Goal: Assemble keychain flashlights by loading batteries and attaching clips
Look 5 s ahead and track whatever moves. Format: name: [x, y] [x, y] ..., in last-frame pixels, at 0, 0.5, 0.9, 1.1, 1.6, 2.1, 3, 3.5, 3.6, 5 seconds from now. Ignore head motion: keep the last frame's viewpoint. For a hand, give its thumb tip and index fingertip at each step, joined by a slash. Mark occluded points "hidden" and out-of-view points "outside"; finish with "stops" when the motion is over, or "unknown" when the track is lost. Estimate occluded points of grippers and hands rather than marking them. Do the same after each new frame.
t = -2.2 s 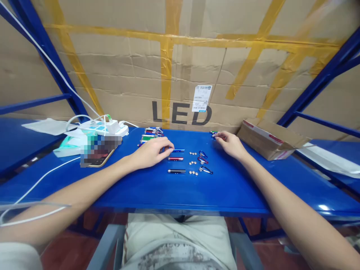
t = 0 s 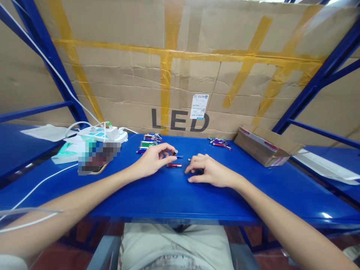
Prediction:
silver button battery: hidden [187, 178] hidden hidden hidden hidden hidden [183, 182] [183, 182] [187, 158]
right hand: [187, 181]/[185, 176] [187, 180]/[188, 181] [188, 183]/[190, 183] [187, 183]/[190, 183] [186, 180]/[188, 181] [184, 181]/[187, 183] [183, 181]/[186, 182] [184, 180]/[183, 183] [184, 181]/[182, 183] [189, 157]/[190, 157]

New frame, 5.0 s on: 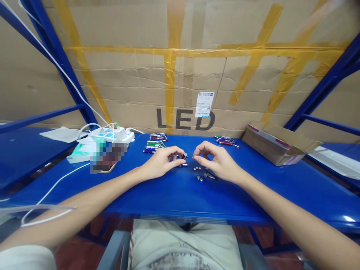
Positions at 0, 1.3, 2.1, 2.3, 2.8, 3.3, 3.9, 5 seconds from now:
silver button battery: [193, 157] [187, 153] [186, 155] [187, 155] [187, 155] [187, 156] [186, 158] [184, 158]
right hand: [195, 156]/[196, 156] [189, 154]/[188, 153] [186, 157]/[187, 155] [186, 157]/[188, 155] [186, 158]/[188, 156] [186, 158]/[189, 157] [187, 161]/[188, 159] [195, 151]/[196, 154]

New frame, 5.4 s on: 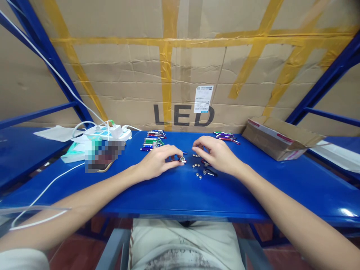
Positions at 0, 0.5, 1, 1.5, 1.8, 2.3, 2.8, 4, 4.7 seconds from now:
silver button battery: [197, 175] [197, 175] [197, 175] hidden hidden hidden [194, 173] hidden [191, 159]
left hand: [183, 163]/[183, 160] [182, 160]/[187, 158] [181, 155]/[185, 153] [185, 169]/[184, 167] [182, 164]/[183, 162] [182, 161]/[183, 158] stops
right hand: [193, 148]/[195, 151] [189, 159]/[186, 155] [188, 162]/[189, 161] [186, 167]/[183, 164] [186, 167]/[183, 165] [195, 175]/[197, 172] [196, 175]/[201, 176] [189, 173]/[196, 175] [191, 159]/[194, 165]

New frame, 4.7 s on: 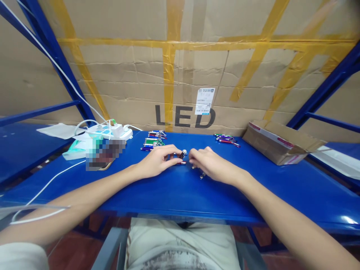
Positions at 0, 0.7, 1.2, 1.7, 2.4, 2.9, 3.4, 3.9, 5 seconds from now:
silver button battery: [190, 160] [190, 149] [191, 148] [189, 149] [190, 150] [188, 153] [186, 155] stops
right hand: [191, 161]/[194, 166] [190, 150]/[189, 149] [191, 149]/[190, 148] [190, 148]/[194, 148] [188, 153]/[189, 147] [187, 155]/[188, 151] [185, 158]/[188, 154] [183, 160]/[189, 158] [183, 162]/[189, 157]

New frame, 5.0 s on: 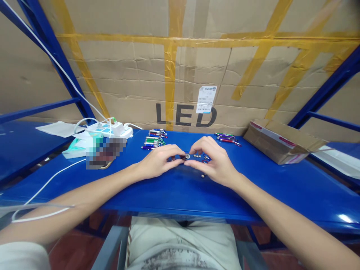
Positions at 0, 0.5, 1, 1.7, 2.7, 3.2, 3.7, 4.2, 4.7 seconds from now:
silver button battery: [202, 176] [202, 176] [202, 177] [195, 168] [197, 148] [197, 145] [193, 148] [191, 151] [189, 155]
right hand: [185, 161]/[191, 156] [202, 179]/[201, 173] [203, 178]/[204, 178] [195, 166]/[198, 170] [196, 148]/[196, 148] [196, 144]/[197, 147] [194, 148]/[192, 147] [191, 154]/[191, 149] [186, 158]/[188, 155]

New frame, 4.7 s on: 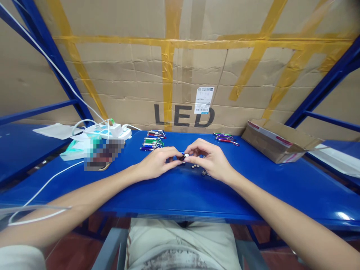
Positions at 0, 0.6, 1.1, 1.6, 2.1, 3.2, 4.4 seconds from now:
black carabiner clip with end cap: [209, 174] [209, 174] [209, 174] [209, 174] [206, 175] [204, 166] [203, 166]
left hand: [182, 162]/[183, 160] [183, 161]/[184, 161] [182, 161]/[185, 159] [181, 159]/[183, 153] [180, 159]/[183, 156] [180, 162]/[187, 159] [181, 160]/[181, 159]
right hand: [184, 158]/[186, 155] [183, 159]/[187, 156] [183, 162]/[187, 156] [201, 172]/[205, 169] [200, 174]/[204, 175] [193, 156]/[196, 157] [189, 157]/[191, 158]

